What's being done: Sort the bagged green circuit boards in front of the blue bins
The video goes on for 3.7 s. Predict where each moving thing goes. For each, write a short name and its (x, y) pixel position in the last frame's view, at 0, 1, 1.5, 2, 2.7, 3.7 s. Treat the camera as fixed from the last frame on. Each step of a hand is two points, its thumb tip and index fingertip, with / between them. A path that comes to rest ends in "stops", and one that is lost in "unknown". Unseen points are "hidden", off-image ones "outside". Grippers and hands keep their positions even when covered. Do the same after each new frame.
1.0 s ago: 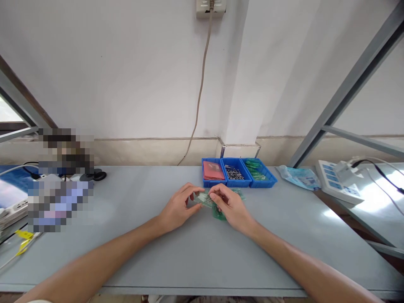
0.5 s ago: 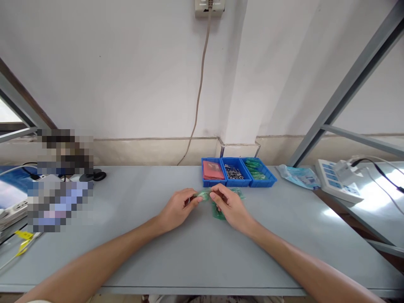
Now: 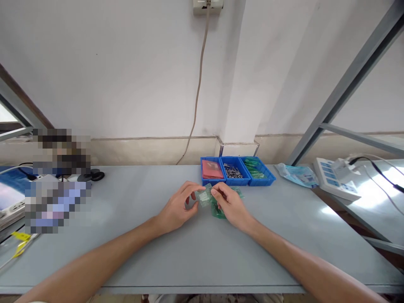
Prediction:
left hand: (196, 202)/(204, 190) (198, 194)/(198, 199) (198, 196)/(203, 191) (193, 195)/(204, 191) (188, 199)/(203, 192) (201, 196)/(197, 209)

